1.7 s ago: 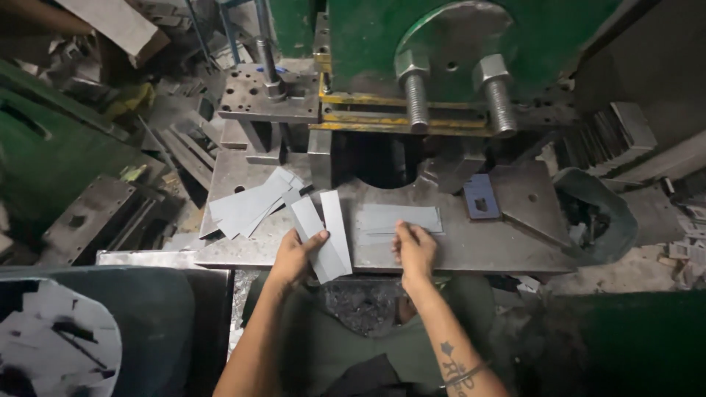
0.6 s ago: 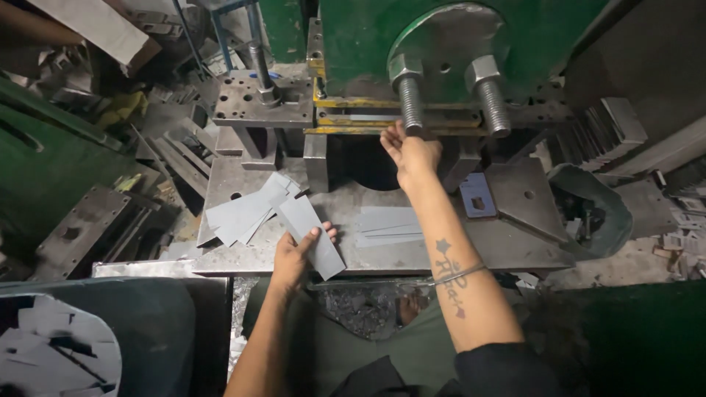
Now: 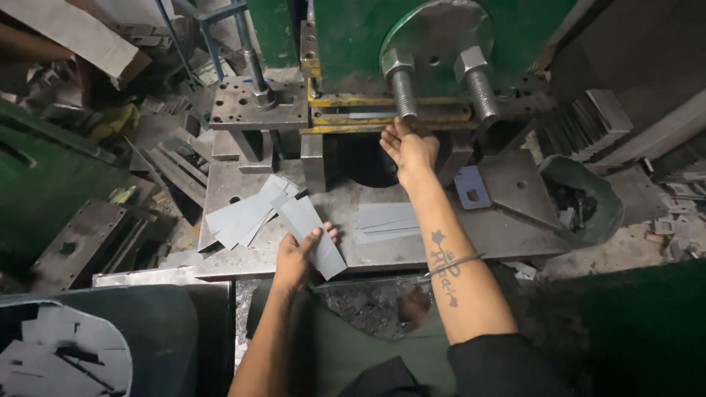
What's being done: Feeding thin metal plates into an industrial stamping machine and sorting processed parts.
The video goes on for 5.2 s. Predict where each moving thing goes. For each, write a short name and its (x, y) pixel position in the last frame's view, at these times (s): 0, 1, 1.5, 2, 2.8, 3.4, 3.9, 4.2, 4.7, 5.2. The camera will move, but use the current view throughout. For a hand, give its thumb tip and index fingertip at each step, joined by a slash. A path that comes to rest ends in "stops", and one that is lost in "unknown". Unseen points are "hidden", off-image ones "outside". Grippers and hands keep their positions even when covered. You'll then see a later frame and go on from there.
thin gray metal plate: (381, 116) (383, 125) (394, 220) (396, 219) (396, 219) (396, 219) (396, 219) (396, 219) (396, 219) hidden
thin gray metal plate: hidden hidden hidden (361, 192) (384, 118) (386, 118) (386, 120) (385, 116) (391, 168) (396, 218)
right hand: (399, 119)/(402, 125) (404, 135)/(402, 132) (388, 227)/(388, 229) (362, 201)/(366, 197) (401, 124)/(398, 124) (403, 124)/(403, 128) (404, 126)/(405, 129) (404, 128)/(406, 128) (409, 123)/(409, 121) (396, 225)/(397, 230)

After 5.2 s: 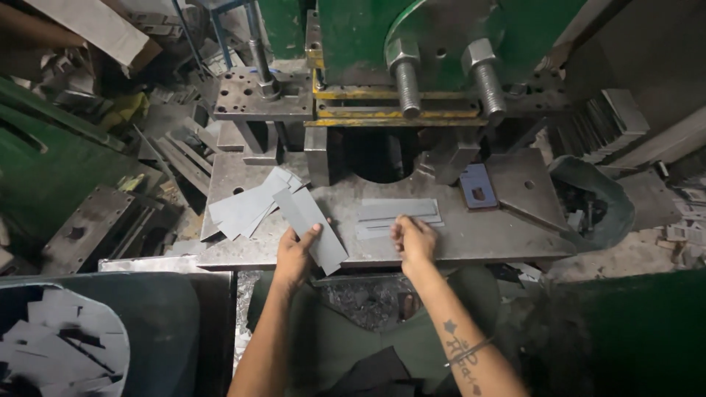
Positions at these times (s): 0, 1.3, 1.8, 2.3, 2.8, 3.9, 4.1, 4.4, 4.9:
thin gray metal plate: hidden (383, 108) (384, 106) (385, 105) hidden (391, 200) stops
thin gray metal plate: hidden hidden hidden hidden hidden (351, 182) (390, 122) (385, 110) (390, 105)
left hand: (320, 222)/(316, 221) (319, 221)/(320, 215) (318, 220)/(320, 213) (318, 219)/(320, 213) (320, 220)/(320, 216) (296, 212)/(315, 210) stops
right hand: (398, 217)/(399, 222) (401, 115)/(400, 115) (403, 111)/(409, 118) (405, 115)/(412, 117) (408, 116)/(411, 111) (348, 191)/(352, 189) (392, 130)/(395, 131) (396, 116)/(394, 118) (405, 112)/(406, 115)

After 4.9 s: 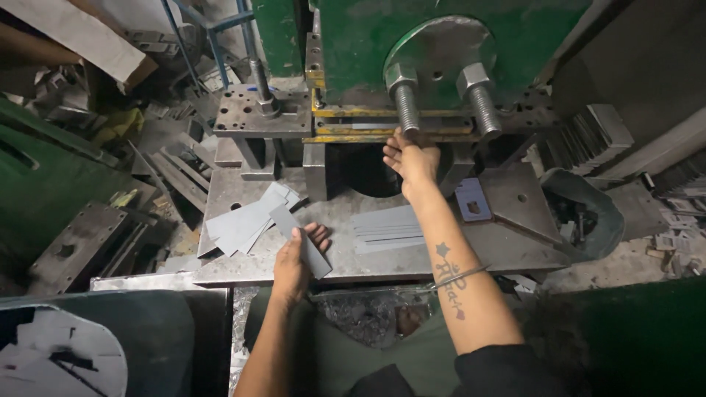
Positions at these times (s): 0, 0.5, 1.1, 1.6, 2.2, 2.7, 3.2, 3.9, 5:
handful of gray metal plates: (301, 241) (301, 242) (307, 241) (305, 240) (309, 229) (320, 237) (327, 240) (373, 123) (375, 122)
thin gray metal plate: (385, 126) (382, 127) (384, 127) (381, 127) (389, 175) (396, 216) (387, 213) stops
left hand: (293, 228)/(314, 224) (290, 228)/(312, 224) (309, 239)/(313, 227) (306, 238)/(310, 226) (311, 234)/(314, 219) (315, 237)/(310, 223) (318, 238)/(321, 234) (302, 222)/(315, 217) (299, 225)/(315, 221)
right hand: (399, 132)/(401, 135) (396, 131)/(399, 135) (398, 132)/(401, 135) (397, 135)/(398, 136) (400, 128)/(400, 125) (395, 229)/(393, 229) (336, 244)/(337, 244) (398, 135)/(405, 132) (401, 124)/(400, 130)

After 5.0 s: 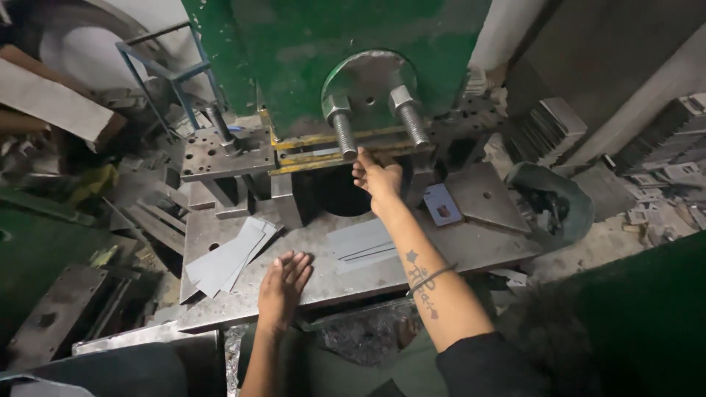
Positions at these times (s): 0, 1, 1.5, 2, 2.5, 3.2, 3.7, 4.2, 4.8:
stack of gray metal plates: (363, 244) (363, 244) (363, 244) (372, 254) (387, 285) (363, 268) (367, 277) (371, 279) (372, 274)
handful of gray metal plates: (335, 151) (340, 155) (374, 248) hidden hidden hidden hidden hidden hidden
left hand: (275, 261)/(291, 254) (283, 264)/(295, 258) (287, 268)/(296, 262) (288, 271)/(295, 264) (304, 272)/(308, 266) (354, 279)/(353, 254) (352, 283)/(349, 260) (354, 287)/(349, 259) (355, 293)/(347, 261)
right hand: (360, 150)/(361, 156) (363, 153)/(363, 155) (377, 250)/(379, 260) (357, 295)/(358, 237) (382, 306)/(366, 271) (365, 275)/(366, 249) (381, 280)/(378, 254) (385, 280)/(381, 257) (385, 286)/(380, 253)

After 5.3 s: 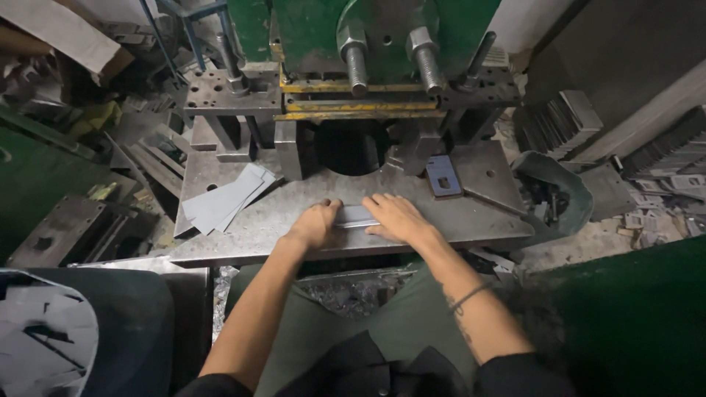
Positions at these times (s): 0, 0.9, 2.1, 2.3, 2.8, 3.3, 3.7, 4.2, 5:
left hand: (337, 239)/(338, 210) (347, 227)/(349, 205) (346, 227)/(340, 197) (342, 228)/(345, 209) (337, 229)/(340, 215) (336, 236)/(325, 196) (339, 235)/(330, 198) (340, 236)/(331, 198) (345, 231)/(340, 203)
right hand: (369, 233)/(366, 202) (379, 230)/(383, 205) (385, 224)/(399, 183) (390, 225)/(398, 187) (387, 228)/(386, 201) (388, 227)/(405, 188) (391, 230)/(415, 186) (392, 228)/(415, 187) (389, 220)/(384, 199)

